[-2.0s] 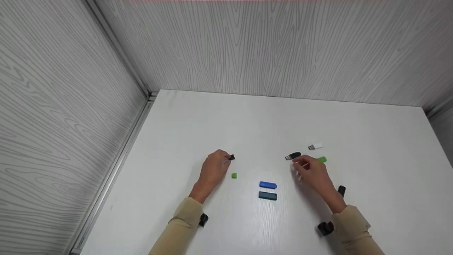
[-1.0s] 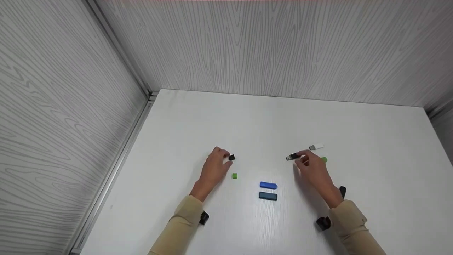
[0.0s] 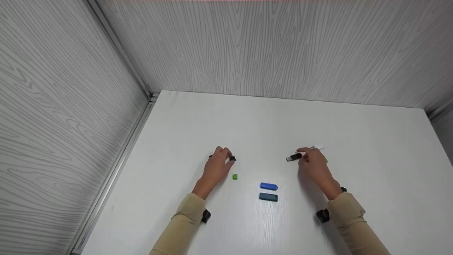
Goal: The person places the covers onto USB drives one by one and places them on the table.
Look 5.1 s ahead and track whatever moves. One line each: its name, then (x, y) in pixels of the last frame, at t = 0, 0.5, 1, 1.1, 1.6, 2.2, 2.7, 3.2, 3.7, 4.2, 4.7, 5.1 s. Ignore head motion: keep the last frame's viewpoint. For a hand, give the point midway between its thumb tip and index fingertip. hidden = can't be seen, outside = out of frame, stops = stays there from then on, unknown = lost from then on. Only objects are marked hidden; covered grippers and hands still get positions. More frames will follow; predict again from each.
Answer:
dark rounded USB cap: (233, 159) (233, 159) (233, 159) (232, 159) (234, 159) (239, 160) (245, 163) (252, 166) (258, 168) (260, 169) stops
dark USB drive with white lettering: (294, 157) (295, 157) (294, 158) (293, 158) (290, 157) (285, 159) (280, 162) (277, 166) (274, 169) stops
left hand: (230, 155) (230, 156) (230, 156) (230, 156) (231, 156) (237, 158) (244, 161) (249, 164) (255, 165) (257, 167) stops
right hand: (298, 152) (295, 154) (295, 154) (294, 155) (292, 155) (287, 158) (281, 161) (278, 165) (275, 168) stops

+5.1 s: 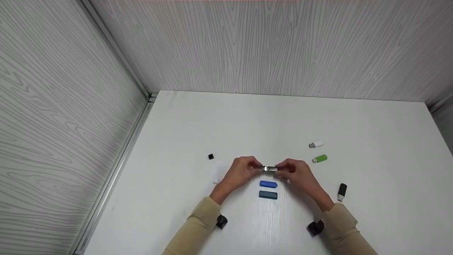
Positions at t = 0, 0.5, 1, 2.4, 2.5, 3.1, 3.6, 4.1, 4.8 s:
left hand: (259, 165) (260, 165) (261, 166) (260, 169) (260, 169) (260, 169) (256, 164) (242, 160) (233, 166)
right hand: (272, 168) (272, 168) (271, 168) (271, 172) (271, 171) (271, 171) (271, 168) (272, 167) (281, 160)

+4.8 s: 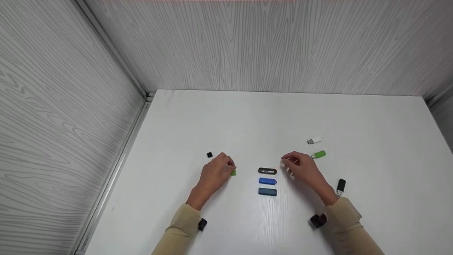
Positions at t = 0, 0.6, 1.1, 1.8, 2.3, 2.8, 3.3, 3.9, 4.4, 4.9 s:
green USB cap: (234, 173) (234, 173) (234, 172) (234, 172) (233, 170) (235, 170) (240, 170) (242, 171) (246, 171) (251, 172)
green USB drive: (319, 154) hidden hidden (318, 155) (318, 155) (315, 155) (299, 158) (286, 164) (282, 168) (277, 171)
left hand: (232, 164) (231, 168) (231, 169) (230, 170) (230, 168) (233, 168) (237, 168) (240, 169) (243, 169) (248, 169)
right hand: (280, 157) (294, 150) (305, 148) (320, 148) (318, 152) (315, 153) (299, 155) (286, 161) (282, 166) (276, 171)

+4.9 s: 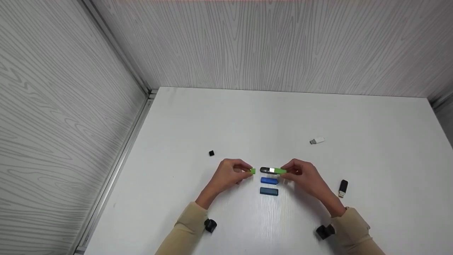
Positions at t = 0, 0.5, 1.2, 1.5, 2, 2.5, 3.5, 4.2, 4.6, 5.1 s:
green USB cap: (253, 171) (257, 172) (261, 173) (262, 174) (264, 175) (266, 174) (265, 164) stops
green USB drive: (279, 171) (276, 173) (273, 174) (272, 175) (272, 176) (273, 175) (272, 165) stops
left hand: (249, 168) (254, 169) (258, 171) (259, 171) (261, 172) (263, 171) (262, 160) stops
right hand: (278, 170) (275, 172) (272, 173) (272, 174) (272, 174) (273, 173) (273, 162) stops

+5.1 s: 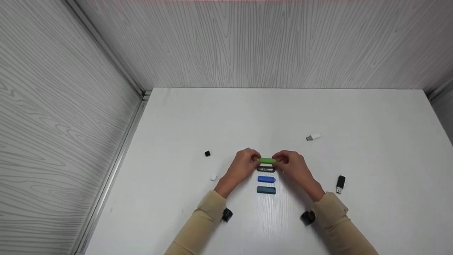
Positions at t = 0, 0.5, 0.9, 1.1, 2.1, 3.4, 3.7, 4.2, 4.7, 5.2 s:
left hand: (258, 155) (255, 154) (243, 152) (236, 150) (212, 151) (205, 150) (206, 150) (205, 147) stops
right hand: (270, 157) (272, 156) (273, 156) (275, 158) (297, 164) (325, 166) (332, 167) (342, 168) (341, 175) (339, 177)

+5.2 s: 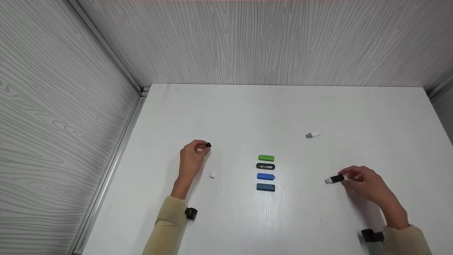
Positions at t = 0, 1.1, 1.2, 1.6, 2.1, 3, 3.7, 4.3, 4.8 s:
black square USB cap: (208, 145) (212, 147) (212, 147) (215, 150) (224, 156) (240, 163) (252, 163) (260, 162) (263, 162)
black USB drive: (335, 179) (333, 177) (333, 176) (327, 173) (312, 168) (294, 169) (283, 169) (277, 165) (275, 163)
left hand: (207, 143) (210, 145) (210, 146) (213, 148) (222, 155) (237, 160) (250, 161) (258, 160) (260, 160)
right hand: (338, 175) (334, 177) (334, 177) (328, 173) (314, 168) (296, 168) (285, 168) (280, 163) (277, 162)

